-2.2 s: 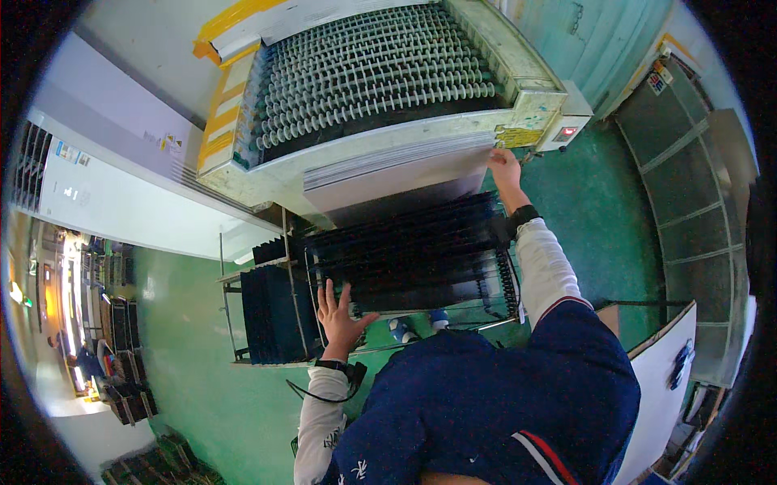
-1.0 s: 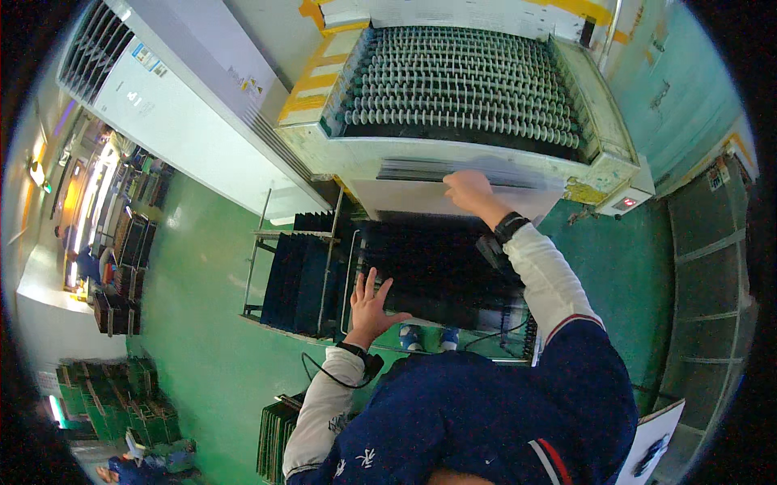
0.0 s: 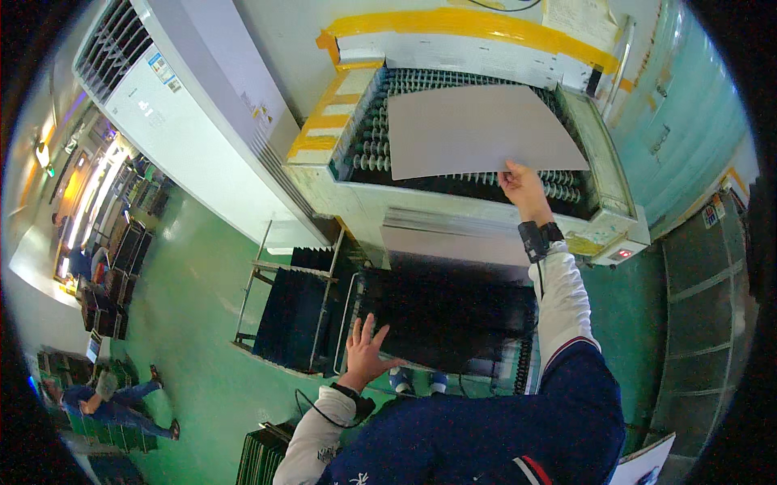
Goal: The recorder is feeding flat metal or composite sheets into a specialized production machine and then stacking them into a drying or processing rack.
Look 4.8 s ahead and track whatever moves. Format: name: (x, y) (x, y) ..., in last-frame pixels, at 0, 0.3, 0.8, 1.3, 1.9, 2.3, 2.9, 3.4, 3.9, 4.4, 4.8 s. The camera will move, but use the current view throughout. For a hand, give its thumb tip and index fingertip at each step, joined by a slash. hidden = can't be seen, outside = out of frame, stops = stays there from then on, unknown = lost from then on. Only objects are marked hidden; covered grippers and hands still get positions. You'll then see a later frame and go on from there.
copper-colored metal sheet: (476, 131) (465, 111) (462, 99) stops
copper-colored metal sheet: (452, 250) (452, 250) (452, 250) (452, 250) (452, 250) (458, 265) (451, 262) (421, 246) (464, 126) (471, 186) (463, 182)
right hand: (510, 160)/(509, 161) (483, 148)/(477, 151) (459, 158)/(468, 141) (457, 166)/(459, 153) (452, 260)/(448, 241) (447, 255)/(445, 241) (456, 250)/(459, 244) (466, 220)/(475, 206) (563, 155)/(568, 143) (522, 213)/(520, 210) (489, 220)/(485, 224)

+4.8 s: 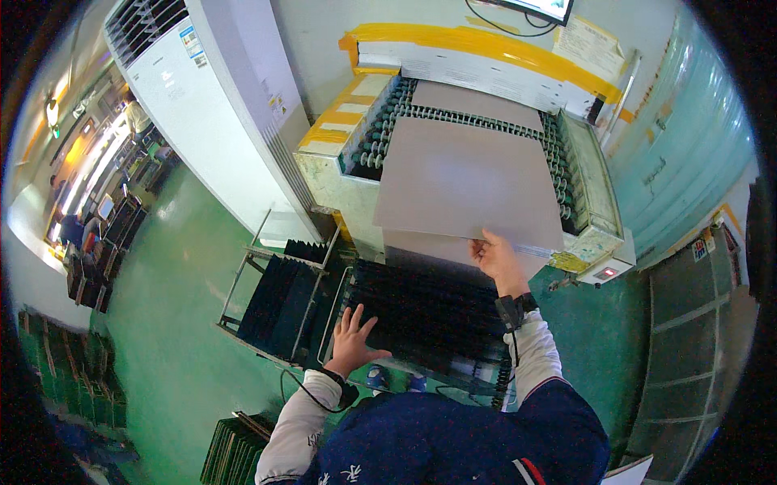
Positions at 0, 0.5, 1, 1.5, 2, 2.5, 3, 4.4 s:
copper-colored metal sheet: (469, 179) (480, 156) (473, 153) stops
right hand: (486, 227)/(481, 231) (488, 208)/(481, 212) (463, 241)/(464, 230) (464, 259)/(464, 241) (466, 266)/(464, 249) (459, 259)/(460, 249) stops

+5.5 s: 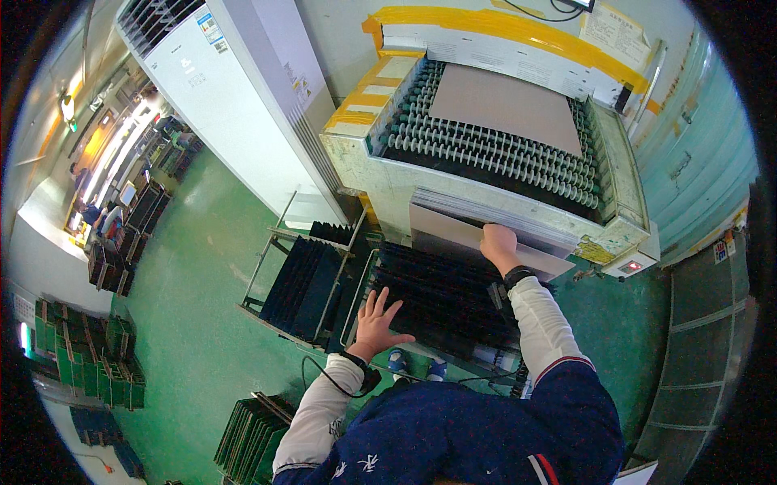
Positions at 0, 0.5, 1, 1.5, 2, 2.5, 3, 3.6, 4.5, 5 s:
copper-colored metal sheet: (483, 241) (483, 242) (484, 241) (484, 241) (484, 242) (483, 241) (484, 241) (484, 241) (498, 138) (495, 150)
right hand: (486, 239)/(487, 235) (486, 239)/(487, 236) (486, 239)/(487, 236) (486, 239)/(487, 235) (486, 239)/(488, 236) (487, 240)/(487, 236) (485, 240)/(488, 236) (484, 239)/(487, 236) (578, 152)/(579, 139) (537, 182)/(538, 182)

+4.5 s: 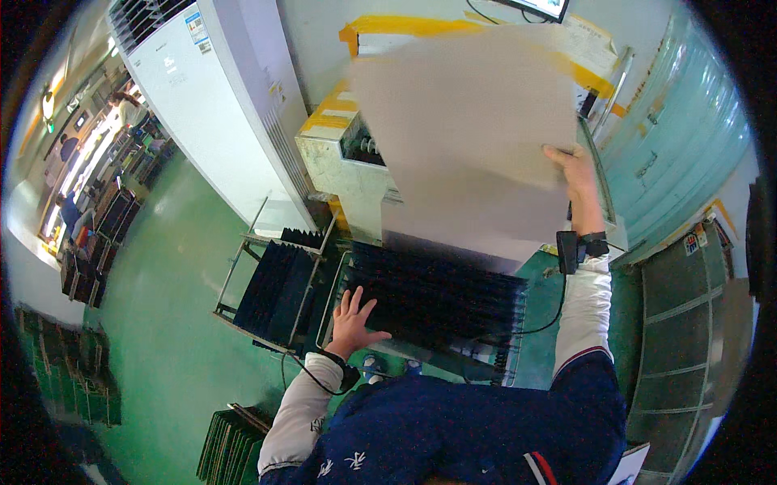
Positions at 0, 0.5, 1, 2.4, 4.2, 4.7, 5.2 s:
copper-colored metal sheet: (467, 139) (469, 151) (482, 135) (506, 120) (556, 96) stops
right hand: (544, 150)/(545, 139) (504, 182)/(506, 182) (486, 183)/(478, 185) (467, 173)/(474, 163) (452, 245)/(452, 244) (451, 239)/(452, 238) (451, 238)/(451, 237)

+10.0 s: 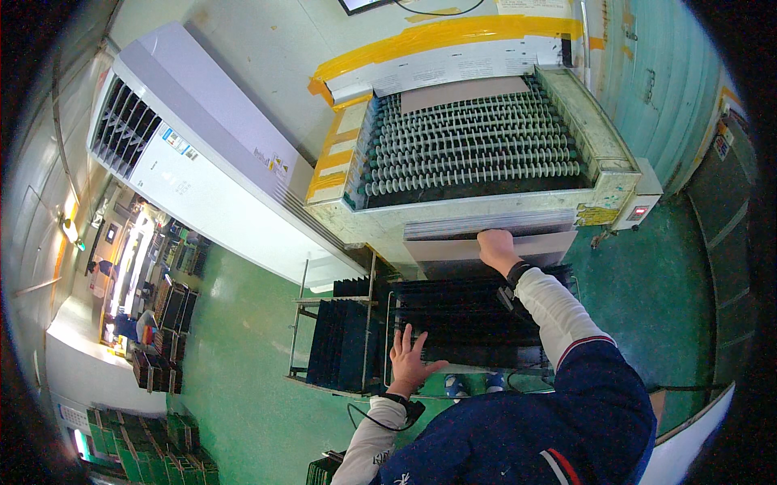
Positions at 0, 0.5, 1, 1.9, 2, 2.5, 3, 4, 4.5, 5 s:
copper-colored metal sheet: (487, 255) (487, 255) (487, 255) (487, 254) (487, 254) (488, 255) (487, 255) (445, 143) (475, 135) (466, 123)
right hand: (485, 246)/(485, 245) (485, 246)/(485, 245) (485, 246)/(485, 245) (485, 246)/(486, 244) (485, 246)/(486, 245) (485, 247)/(485, 245) (485, 247)/(485, 245) (518, 140)/(516, 129) (517, 156)/(518, 153) (484, 153)/(478, 158)

